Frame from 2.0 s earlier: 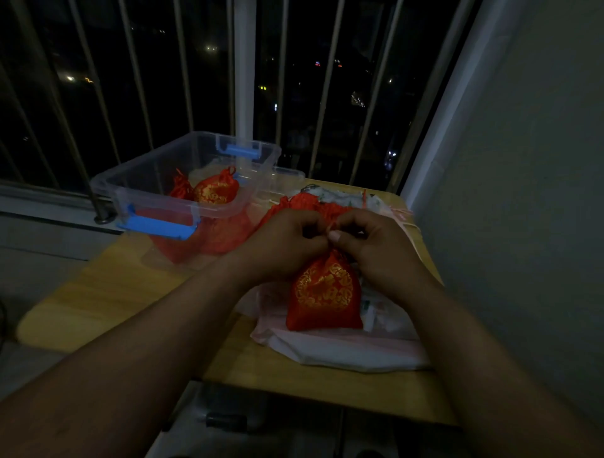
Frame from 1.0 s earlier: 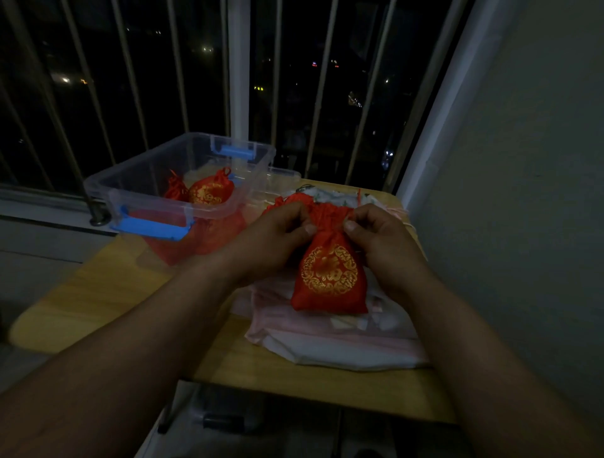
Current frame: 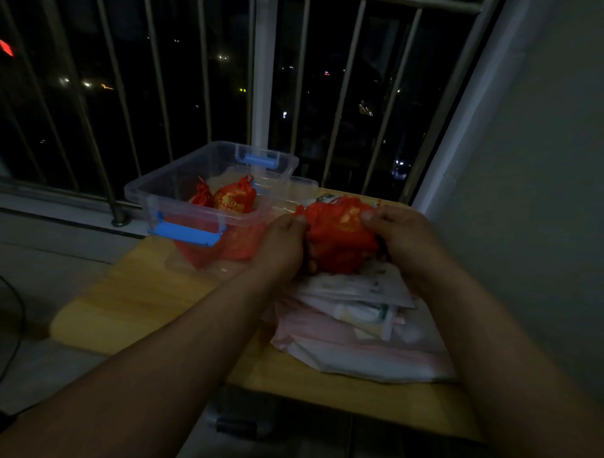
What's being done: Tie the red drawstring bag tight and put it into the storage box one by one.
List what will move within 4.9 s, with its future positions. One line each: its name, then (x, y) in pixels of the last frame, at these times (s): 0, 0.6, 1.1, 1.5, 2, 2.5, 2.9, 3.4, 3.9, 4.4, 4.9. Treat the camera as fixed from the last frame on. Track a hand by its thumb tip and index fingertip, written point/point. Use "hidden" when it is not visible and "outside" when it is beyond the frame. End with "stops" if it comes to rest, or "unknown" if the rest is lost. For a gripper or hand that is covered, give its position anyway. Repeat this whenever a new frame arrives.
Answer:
red drawstring bag with gold emblem: (343, 225) (228, 246) stops
red drawstring bag with gold emblem: hidden hidden (316, 225) (333, 224) (334, 235) (338, 234) (362, 254) (350, 263) (350, 260) (349, 258) (359, 294)
left hand: (301, 216)/(313, 235) (308, 227)/(313, 232) (306, 245)/(309, 230) (320, 227)/(323, 221) (326, 246)/(332, 229) (331, 223)/(336, 201) (354, 221)/(344, 226) (342, 214)/(351, 219) (328, 202)/(340, 208) (305, 202)/(320, 206) (336, 204)/(350, 220)
right hand: (362, 212)/(360, 226) (327, 136)/(311, 169) (360, 239)/(352, 243) (359, 232)/(351, 243) (336, 247)/(323, 241) (338, 227)/(326, 249) (368, 220)/(359, 219) (375, 217)/(357, 217) (394, 210)/(372, 215) (414, 217)/(400, 225) (404, 202)/(391, 225)

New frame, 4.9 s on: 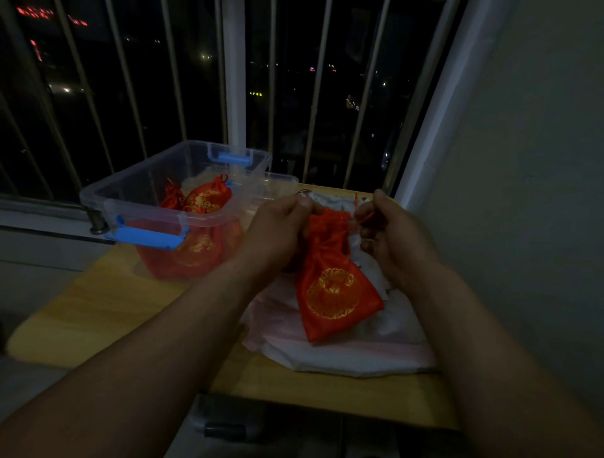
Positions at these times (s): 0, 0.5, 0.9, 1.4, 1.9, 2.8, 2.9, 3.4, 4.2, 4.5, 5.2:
red drawstring bag with gold emblem: (333, 288) (335, 286) (339, 297) (334, 288) (323, 318) (316, 304) (316, 303) (305, 302) (304, 304) (304, 298) (349, 297)
left hand: (305, 198)/(320, 214) (319, 210)/(325, 227) (324, 209)/(336, 216) (307, 202)/(320, 219) (298, 188)/(316, 195) (324, 219)/(321, 230) (320, 229)/(316, 237) (320, 242)/(318, 248) (318, 245)/(308, 249) (316, 241)/(317, 250) (317, 236)/(323, 239)
right hand: (374, 192)/(361, 216) (334, 211)/(328, 222) (323, 239)/(319, 240) (319, 225)/(302, 223) (312, 245)/(306, 244) (326, 238)/(325, 239) (327, 240)/(325, 240) (329, 240)/(326, 238) (326, 237)/(322, 238) (319, 238)/(310, 236) (325, 226)/(320, 226)

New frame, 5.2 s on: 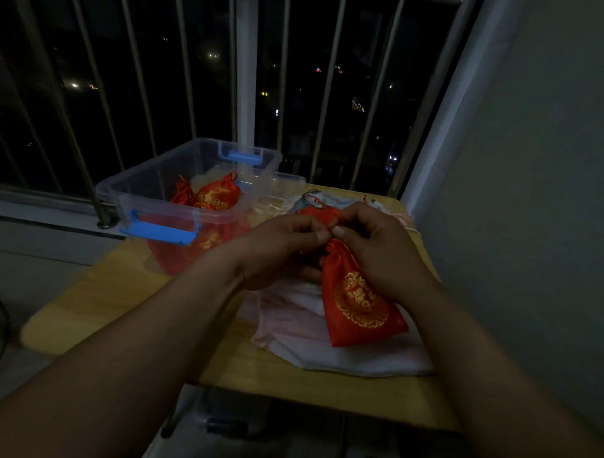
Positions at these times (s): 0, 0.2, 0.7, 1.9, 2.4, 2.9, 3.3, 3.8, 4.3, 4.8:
red drawstring bag with gold emblem: (357, 298) (362, 298) (358, 280) (295, 148) (221, 194) stops
red drawstring bag with gold emblem: hidden hidden hidden hidden hidden (310, 230) (317, 213) (334, 248) (328, 256) (325, 260)
left hand: (328, 236)/(334, 239) (332, 236)/(331, 243) (322, 232)/(323, 240) (284, 218)/(294, 227) (287, 221)/(292, 229) (310, 240)/(294, 234) (307, 194)/(306, 206) (322, 210)/(338, 219) (320, 214)/(327, 215) (310, 204)/(320, 207)
right hand: (336, 227)/(331, 227) (338, 227)/(332, 225) (355, 221)/(345, 221) (313, 141)/(308, 146) (303, 147)/(299, 169) (333, 231)/(323, 235) (364, 207)/(352, 212) (341, 233)/(335, 224) (351, 214)/(335, 213) (363, 206)/(344, 214)

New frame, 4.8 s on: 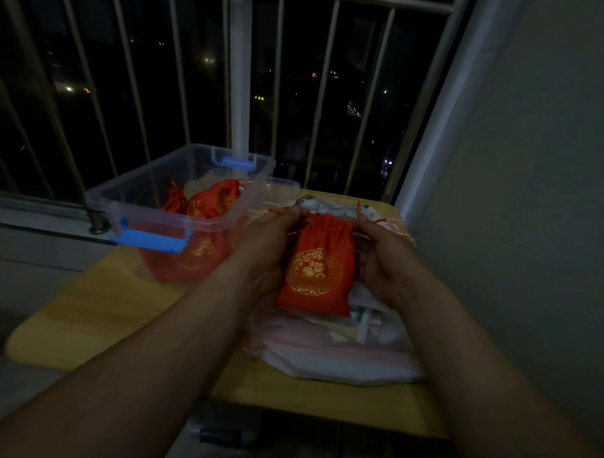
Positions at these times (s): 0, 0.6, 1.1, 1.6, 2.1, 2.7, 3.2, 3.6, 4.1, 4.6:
red drawstring bag with gold emblem: (318, 266) (318, 259) (312, 295) (313, 302) (313, 296) (312, 306) (311, 309) (315, 301) stops
left hand: (303, 210)/(313, 214) (267, 205)/(293, 209) (302, 206)/(302, 233) (325, 229)/(330, 247) (312, 214)/(317, 235) (295, 188)/(315, 213) (331, 191)/(345, 210) (322, 230)/(315, 243) (322, 243)/(316, 259) (322, 253)/(320, 256)
right hand: (356, 212)/(336, 221) (377, 217)/(355, 224) (373, 207)/(362, 231) (355, 200)/(338, 217) (321, 244)/(315, 248) (317, 256)/(314, 255) (318, 257)/(309, 261) (329, 241)/(324, 245) (328, 243)/(326, 244) (331, 249)/(327, 247)

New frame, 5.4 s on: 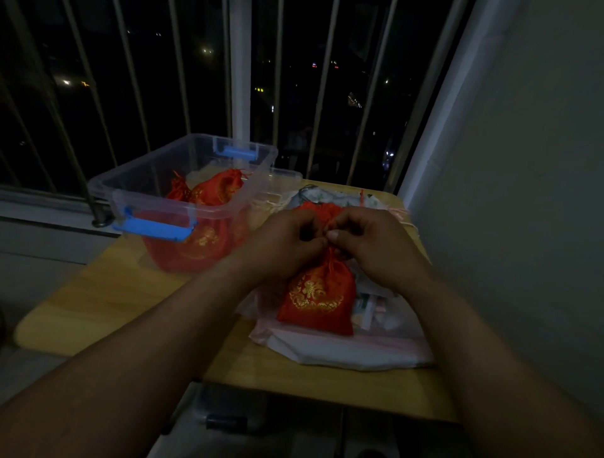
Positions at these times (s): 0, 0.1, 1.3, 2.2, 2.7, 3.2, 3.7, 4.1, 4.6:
red drawstring bag with gold emblem: (319, 295) (318, 295) (322, 269) (319, 263) (330, 231) (321, 226) (348, 189) (274, 122) (210, 230)
left hand: (325, 239)/(315, 243) (325, 240)/(314, 242) (318, 224)/(313, 233) (318, 219)/(319, 235) (330, 217)/(334, 234) (311, 211)/(315, 215) (294, 206)/(300, 224) (323, 250)/(324, 244) (322, 249)/(320, 247)
right hand: (332, 234)/(329, 233) (330, 233)/(326, 234) (349, 214)/(342, 220) (336, 208)/(319, 220) (342, 213)/(335, 222) (326, 226)/(319, 232) (359, 185)/(353, 191) (292, 106)/(286, 122) (293, 149)/(285, 179)

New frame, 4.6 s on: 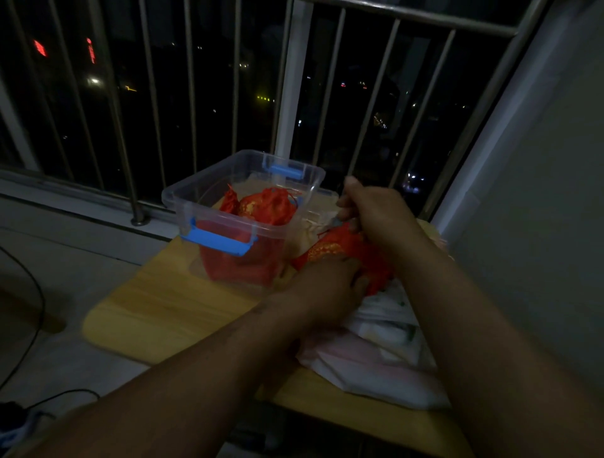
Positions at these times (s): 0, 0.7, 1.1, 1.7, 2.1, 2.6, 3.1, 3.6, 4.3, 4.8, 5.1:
red drawstring bag with gold emblem: (332, 247) (352, 250) (389, 243) (385, 268) (375, 284) (371, 281) (375, 280) (379, 277) (376, 282) (377, 301) (393, 316)
left hand: (367, 276)/(362, 273) (337, 259)/(331, 252) (382, 262)/(387, 258) (379, 239)/(380, 253) (367, 232)/(378, 236) (354, 229)/(363, 236) (347, 220)/(359, 238) (347, 237)/(351, 249) (335, 228)/(342, 241) (342, 222)/(347, 238) (397, 251)/(394, 274)
right hand: (351, 177)/(338, 205) (376, 260)/(372, 275) (378, 234)/(368, 249) (393, 248)/(380, 238) (395, 249)/(381, 250) (408, 240)/(395, 243) (422, 239)/(407, 237) (428, 237)/(416, 241) (434, 251)/(433, 252) (432, 248)/(425, 252) (424, 223)/(406, 229)

